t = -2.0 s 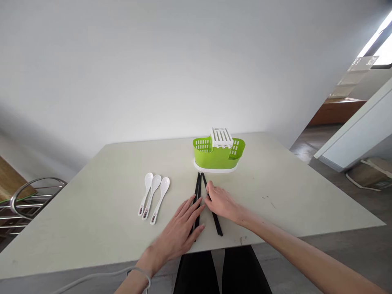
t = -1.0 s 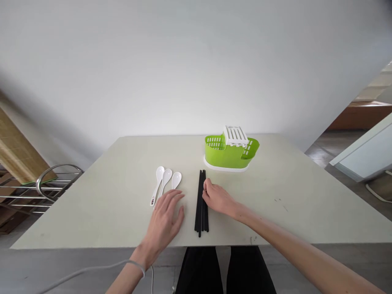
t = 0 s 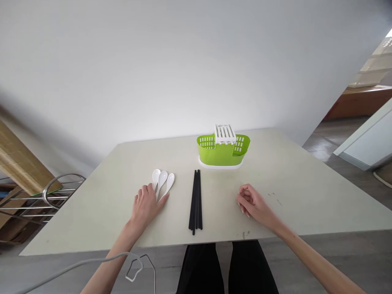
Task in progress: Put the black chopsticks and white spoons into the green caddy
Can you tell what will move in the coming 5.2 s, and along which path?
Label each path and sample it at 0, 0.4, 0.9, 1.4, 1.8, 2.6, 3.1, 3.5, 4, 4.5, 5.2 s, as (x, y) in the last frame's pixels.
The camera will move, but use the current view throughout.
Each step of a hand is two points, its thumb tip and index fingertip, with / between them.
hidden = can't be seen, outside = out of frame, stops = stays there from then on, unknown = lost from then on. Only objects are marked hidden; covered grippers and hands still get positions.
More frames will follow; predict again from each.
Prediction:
white spoon: (154, 185) (156, 185) (189, 178) (240, 186) (239, 192) (236, 192) (230, 188) stops
white spoon: (159, 187) (157, 186) (191, 179) (243, 187) (244, 194) (242, 196) (247, 198) (245, 196) (239, 190) stops
white spoon: (167, 189) (159, 186) (193, 180) (245, 188) (246, 194) (244, 197) (248, 198) (246, 196) (262, 196) stops
left hand: (165, 194)/(154, 190) (157, 189)/(153, 191) (188, 184)/(189, 189) (242, 195)/(236, 192) (237, 194)/(234, 186) (234, 191)/(230, 183) (229, 191)/(227, 186) (230, 192)/(228, 189) (231, 192)/(229, 188) (197, 187)/(194, 185) (192, 192)/(189, 192)
right hand: (237, 194)/(242, 197) (237, 195)/(241, 198) (228, 192)/(229, 191) unknown

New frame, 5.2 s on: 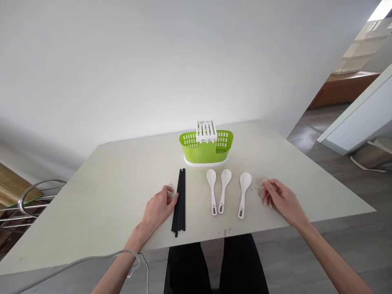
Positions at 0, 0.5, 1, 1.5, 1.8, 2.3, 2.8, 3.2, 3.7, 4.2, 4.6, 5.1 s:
pair of black chopsticks: (176, 201) (176, 200) (162, 187) (160, 166) (173, 158) (177, 170) (179, 169) (141, 126) (172, 124) (179, 129) (183, 130) (184, 130)
left hand: (175, 195)/(173, 195) (176, 197)/(173, 196) (157, 192)/(157, 198) (163, 172)/(159, 175) (175, 160)/(176, 165) (169, 160)/(171, 166) (172, 161)/(172, 168) (135, 123)/(134, 128) (171, 118)/(167, 123) (180, 125)/(177, 128) (187, 126)/(182, 128) (175, 160)/(171, 164)
right hand: (264, 181)/(262, 187) (262, 181)/(261, 189) (261, 181)/(260, 190) (242, 175)/(241, 182) (190, 189)/(183, 193) (200, 190)/(198, 208) (208, 188)/(210, 209) (250, 177)/(250, 192) (219, 162)/(217, 146) (220, 162)/(217, 146) (241, 170)/(238, 153) (272, 182)/(271, 178)

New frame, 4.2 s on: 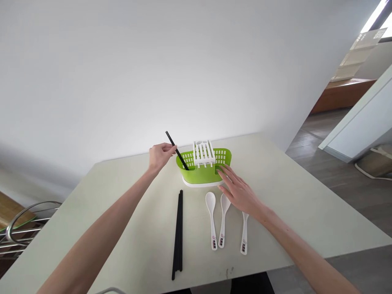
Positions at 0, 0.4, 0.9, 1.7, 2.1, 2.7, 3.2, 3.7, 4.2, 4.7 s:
pair of black chopsticks: (176, 234) (176, 234) (176, 234) (176, 234) (170, 235) (139, 226) (147, 207) (175, 204) (179, 203) (182, 204)
left hand: (179, 147)/(176, 150) (185, 147)/(181, 149) (174, 184)/(170, 187) (177, 217)/(173, 218) (169, 217)/(166, 220) (148, 215)/(146, 221) (153, 197)/(152, 203) (172, 186)/(175, 186) (178, 193)/(183, 193) (182, 196)/(184, 200)
right hand: (221, 186)/(217, 168) (244, 197)/(240, 178) (280, 209)/(277, 202) (279, 209)/(278, 203) (280, 209)/(278, 204) (279, 209)/(278, 204) (272, 213)/(269, 208) (197, 233)/(185, 230) (204, 224)/(195, 229) (208, 225)/(207, 239)

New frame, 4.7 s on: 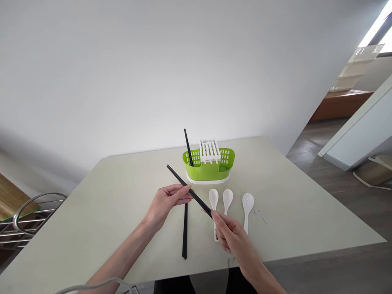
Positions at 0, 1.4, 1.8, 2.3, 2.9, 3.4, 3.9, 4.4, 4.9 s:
pair of black chopsticks: (191, 192) (183, 148) stops
white spoon: (214, 212) (214, 212) (214, 212) (214, 212) (211, 209) (169, 148) (179, 151) (184, 159) (185, 160)
left hand: (190, 186)/(191, 191) (187, 146)/(184, 150) (190, 148)/(184, 148) (189, 172)/(186, 179) (211, 188)/(205, 193) (162, 144)/(157, 151) (173, 146)/(172, 148) (176, 155)/(178, 155) (173, 163)/(174, 159)
right hand: (214, 213)/(212, 227) (268, 207)/(266, 202) (268, 207)/(266, 203) (268, 207)/(265, 205) stops

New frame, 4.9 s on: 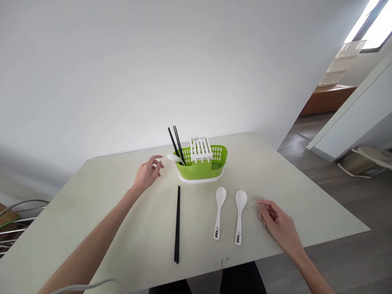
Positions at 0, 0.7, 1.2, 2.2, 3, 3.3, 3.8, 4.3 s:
white spoon: (219, 212) (219, 212) (219, 212) (219, 212) (219, 212) (215, 222) (182, 162) (180, 167)
white spoon: (239, 216) (244, 223) (204, 164) (182, 165) (174, 156) stops
left hand: (163, 164)/(164, 159) (148, 194)/(150, 193) (146, 195)/(148, 194) (146, 197)/(150, 195) (150, 196)/(153, 194) stops
right hand: (260, 206)/(258, 205) (242, 197)/(246, 206) (211, 146)/(217, 152) (180, 164)/(178, 168) (221, 197)/(225, 188) (209, 204)/(211, 208) (182, 154)/(191, 155) (183, 168)/(185, 171)

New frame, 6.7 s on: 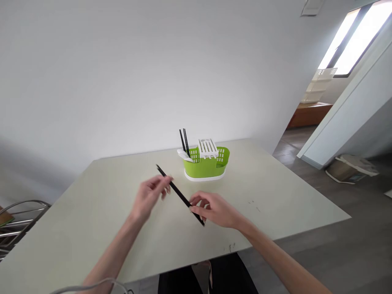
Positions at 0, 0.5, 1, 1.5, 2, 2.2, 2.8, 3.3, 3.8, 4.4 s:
green utensil caddy: (206, 163) (206, 163) (206, 163) (206, 163) (206, 163) (206, 163) (206, 161) (224, 153) (230, 149) (230, 149)
pair of black chopsticks: (181, 195) (189, 126) (192, 144) stops
left hand: (169, 173)/(169, 183) (190, 114)/(186, 120) (196, 135)/(191, 141) (193, 132)/(191, 133) (159, 162)/(157, 168) (152, 181)/(153, 188) (152, 186)/(154, 192) (153, 186)/(154, 193) (154, 186)/(154, 193) (169, 210)/(166, 195)
right hand: (194, 208)/(192, 207) (233, 199)/(231, 203) (232, 198)/(230, 203) (232, 198)/(230, 204) (233, 194)/(229, 192) (226, 179)/(224, 164) (219, 176)/(218, 163) (236, 167)/(236, 155) (239, 178)/(245, 167) (237, 187)/(240, 178)

